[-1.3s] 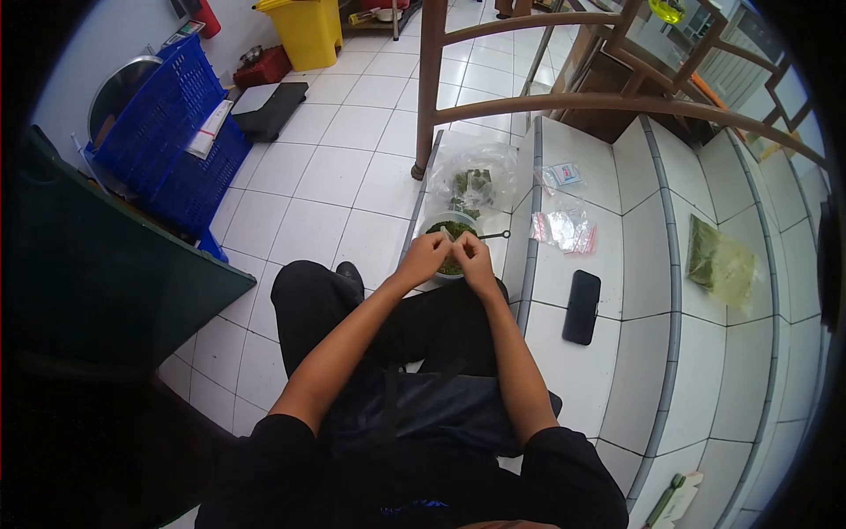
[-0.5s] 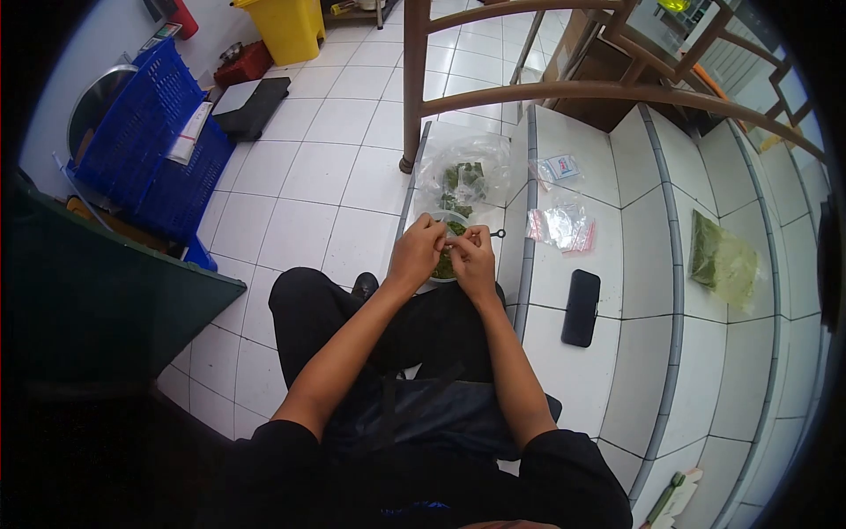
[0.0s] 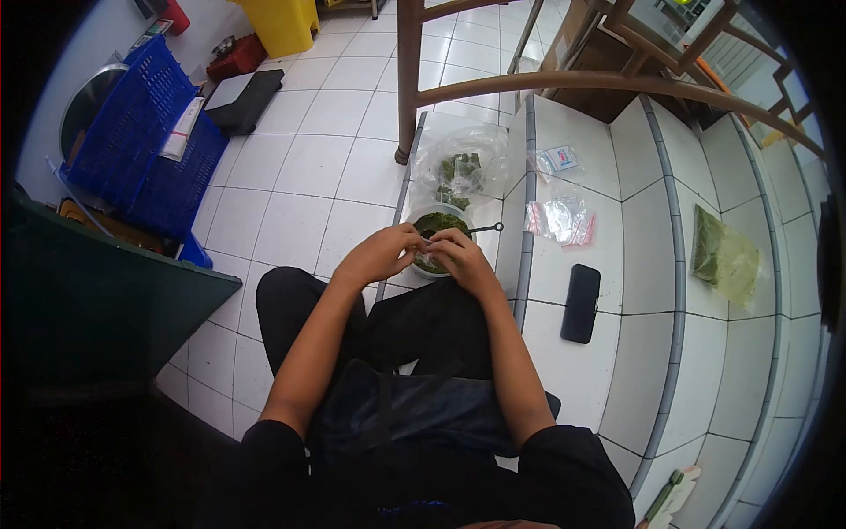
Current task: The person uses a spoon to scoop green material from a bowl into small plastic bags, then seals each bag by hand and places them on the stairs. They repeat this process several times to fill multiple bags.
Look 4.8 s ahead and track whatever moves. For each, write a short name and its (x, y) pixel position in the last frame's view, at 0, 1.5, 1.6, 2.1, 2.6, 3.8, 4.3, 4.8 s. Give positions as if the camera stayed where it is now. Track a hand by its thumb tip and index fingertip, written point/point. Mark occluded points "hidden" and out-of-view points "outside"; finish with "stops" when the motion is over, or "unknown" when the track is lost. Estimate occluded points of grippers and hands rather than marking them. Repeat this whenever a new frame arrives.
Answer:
black long-handled spoon: (476, 230) (434, 240) (434, 243) (431, 252) (428, 253) (487, 225) (456, 245) (471, 234)
small clear zip bag: (426, 251) (404, 254) (404, 256) (398, 273) (386, 293) (421, 232) (424, 235) (416, 231)
left hand: (415, 255)/(420, 251) (404, 260)/(402, 253) (401, 260)/(400, 254) (398, 268)/(399, 266) (401, 279)/(399, 274) (421, 223)/(416, 216) (424, 234)/(423, 223) (417, 222)/(413, 214)
right hand: (435, 257)/(431, 248) (434, 237)/(432, 229) (432, 243)/(431, 237) (426, 255)/(429, 257) (425, 249)/(426, 261) (510, 219)/(489, 222) (449, 257)/(451, 243) (472, 229)/(468, 233)

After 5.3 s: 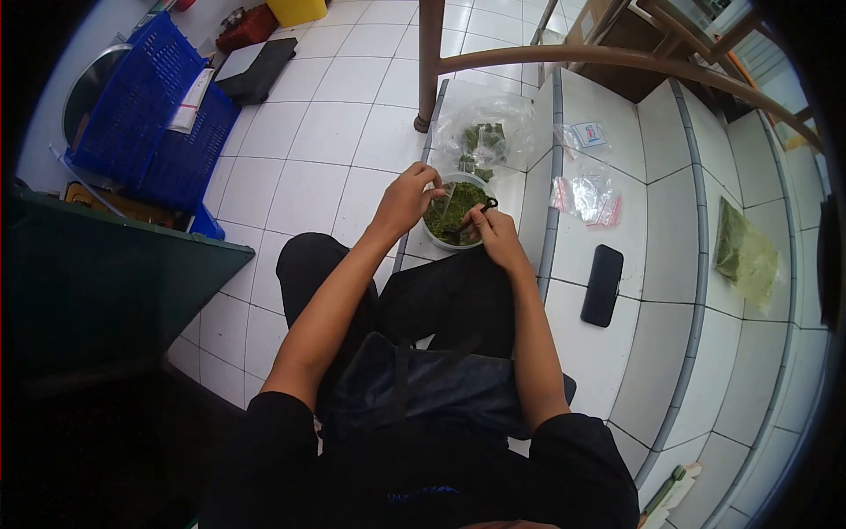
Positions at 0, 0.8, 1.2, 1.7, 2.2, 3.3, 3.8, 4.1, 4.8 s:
black long-handled spoon: (471, 221) (513, 196) (485, 220) (487, 200) (504, 201) stops
small clear zip bag: (442, 201) (442, 204) (450, 208) (452, 207) (463, 214) stops
left hand: (441, 190)/(436, 183) (440, 197)/(437, 189) (446, 206)/(445, 195) (450, 201)/(445, 193) (462, 212)/(457, 204) (457, 215)/(454, 208) stops
right hand: (472, 210)/(468, 222) (532, 192)/(512, 194) (488, 220)/(483, 212) (502, 202)/(506, 217) (473, 210)/(476, 203) (466, 215)/(471, 211) (466, 215)/(473, 212) (468, 217)/(474, 212) (472, 214)/(480, 209)

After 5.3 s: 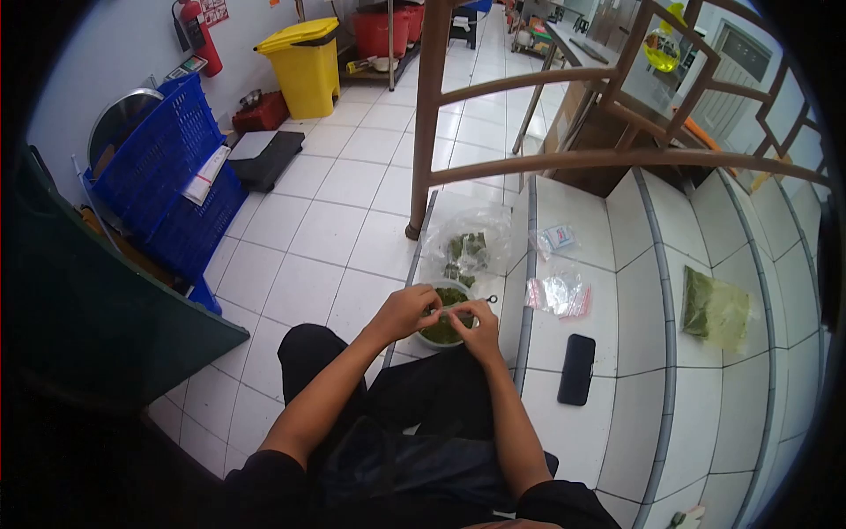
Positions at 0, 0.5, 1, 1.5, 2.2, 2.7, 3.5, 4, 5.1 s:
small clear zip bag: (444, 319) (442, 321) (439, 309) (461, 238) stops
small clear zip bag: hidden hidden hidden hidden (547, 297) (452, 304) (451, 307) (451, 318) (452, 318)
left hand: (438, 314)/(435, 307) (439, 320)/(434, 313) (427, 301)/(422, 295) (425, 297)/(426, 281) (430, 317)/(435, 306) (451, 311)/(457, 291) (448, 313)/(439, 302) (451, 319)/(444, 311) (453, 331)/(444, 327)
right hand: (453, 314)/(456, 308) (445, 321)/(449, 314) (451, 316)/(456, 314) (488, 295)/(500, 283) (541, 298)/(545, 298) (471, 308)/(469, 306) (461, 314)/(465, 310) (452, 323)/(456, 320) (449, 328)/(449, 334)

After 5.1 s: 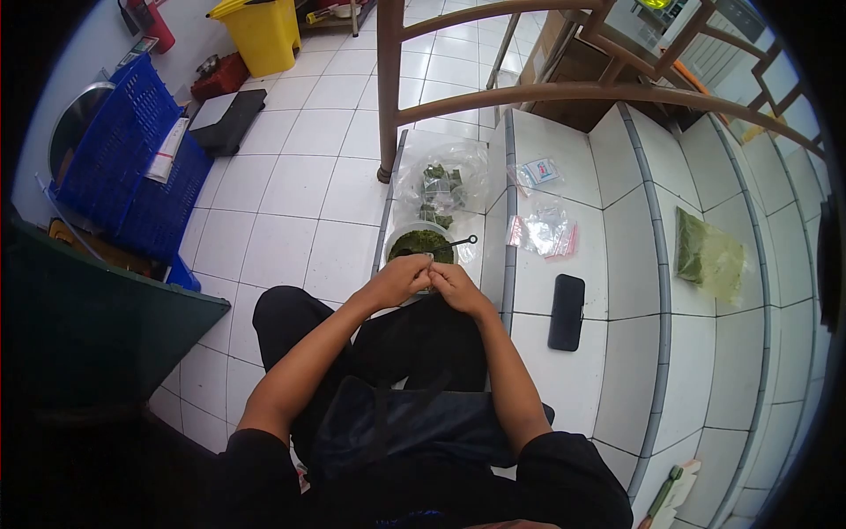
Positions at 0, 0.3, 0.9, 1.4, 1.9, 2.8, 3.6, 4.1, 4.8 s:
black long-handled spoon: (444, 246) (444, 246) (444, 246) (444, 246) (444, 246) (440, 245) (442, 254) (428, 263) (447, 252)
small clear zip bag: (430, 263) (431, 260) (434, 260) (425, 276) (443, 280) (402, 272) (388, 315) (389, 317) (387, 308)
left hand: (431, 278)/(422, 273) (433, 277)/(420, 271) (425, 264)/(418, 266) (414, 254)/(407, 274) (433, 261)/(431, 271) (407, 263)/(400, 257) (404, 305)/(396, 299) (406, 307)/(399, 300) (404, 296)/(397, 290)
right hand: (427, 275)/(427, 281) (429, 273)/(427, 280) (437, 262)/(435, 266) (433, 275)/(428, 266) (450, 257)/(441, 264) (465, 246)/(465, 233) (440, 259)/(434, 247) (429, 265)/(428, 266) (458, 240)/(447, 251)

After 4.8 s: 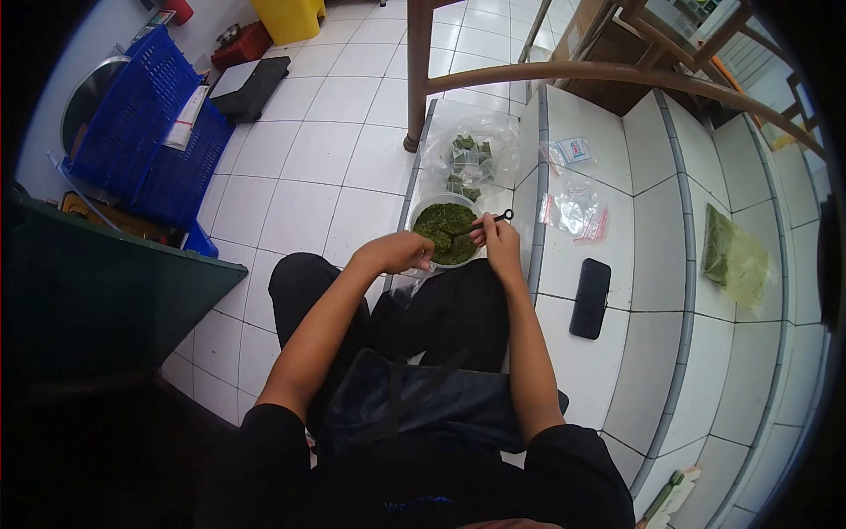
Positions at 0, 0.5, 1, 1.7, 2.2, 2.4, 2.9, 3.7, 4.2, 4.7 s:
black long-handled spoon: (476, 226) (495, 216) (472, 241) (478, 218) (487, 215) stops
small clear zip bag: (408, 280) (441, 230) (437, 228) (443, 231) (454, 236) stops
left hand: (427, 269)/(420, 262) (444, 228)/(439, 220) (439, 229)/(435, 221) (445, 229)/(439, 223) (453, 233)/(451, 224) (453, 233)/(450, 223) (448, 237)/(446, 231) stops
right hand: (486, 214)/(474, 225) (509, 215)/(495, 214) (466, 249)/(468, 238) (485, 221)/(487, 214) (464, 233)/(464, 224) (462, 235)/(463, 227) stops

